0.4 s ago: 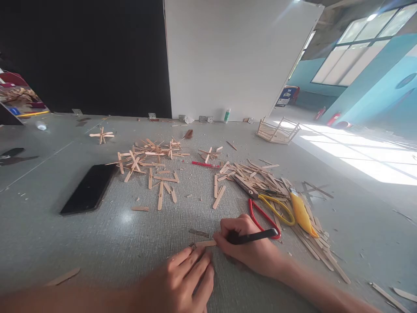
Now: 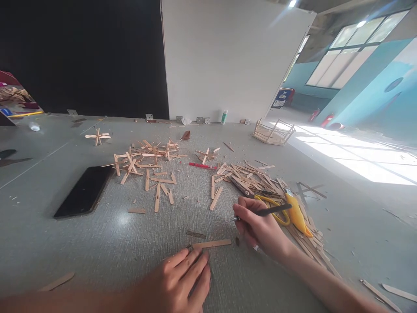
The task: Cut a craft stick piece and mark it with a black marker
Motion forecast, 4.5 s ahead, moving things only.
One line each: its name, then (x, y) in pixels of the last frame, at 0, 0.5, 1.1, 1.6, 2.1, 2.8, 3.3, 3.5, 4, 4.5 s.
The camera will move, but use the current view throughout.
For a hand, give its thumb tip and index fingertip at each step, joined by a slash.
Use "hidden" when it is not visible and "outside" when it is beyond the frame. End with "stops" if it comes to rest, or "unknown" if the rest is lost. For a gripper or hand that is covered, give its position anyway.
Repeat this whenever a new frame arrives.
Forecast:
black marker: (263, 212) (249, 238) (248, 238) (248, 237) (247, 237) (248, 237) (247, 237) (247, 237) (248, 235) (247, 233)
left hand: (198, 283)/(212, 269) (200, 286)/(211, 270) (204, 292)/(212, 270) (203, 292)/(212, 270) (205, 290)/(212, 269) (204, 291)/(213, 270) (205, 291)/(213, 271) (205, 289)/(213, 269) (205, 290)/(212, 270) (202, 287)/(213, 270)
right hand: (231, 204)/(244, 222) (214, 235)/(231, 247) (212, 237)/(230, 246) (213, 236)/(230, 246) (213, 236)/(232, 247) (212, 235)/(227, 247) (213, 237)/(229, 249) (212, 237)/(230, 249) (214, 235)/(229, 247) (214, 236)/(231, 246)

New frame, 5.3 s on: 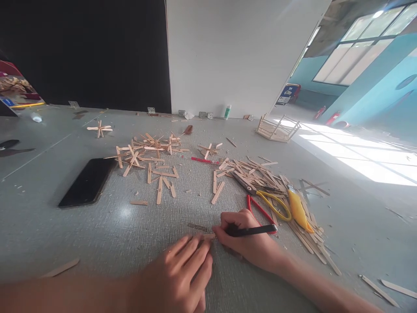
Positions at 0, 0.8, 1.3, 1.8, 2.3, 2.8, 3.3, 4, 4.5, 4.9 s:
black marker: (249, 231) (249, 231) (249, 228) (250, 225) stops
left hand: (204, 278)/(212, 256) (209, 277)/(213, 250) stops

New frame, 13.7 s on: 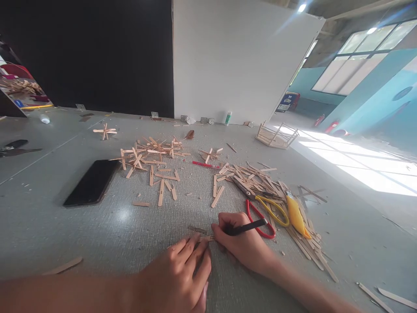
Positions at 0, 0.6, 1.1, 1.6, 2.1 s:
black marker: (243, 229) (242, 227) (244, 228) (247, 225) (255, 223)
left hand: (210, 279)/(213, 251) (210, 278)/(212, 248) (210, 277)/(213, 249) (208, 278)/(213, 252) (201, 277)/(209, 260)
right hand: (213, 226)/(226, 239) (214, 228)/(228, 240) (216, 228)/(229, 238) (215, 224)/(230, 235) (217, 222)/(234, 233)

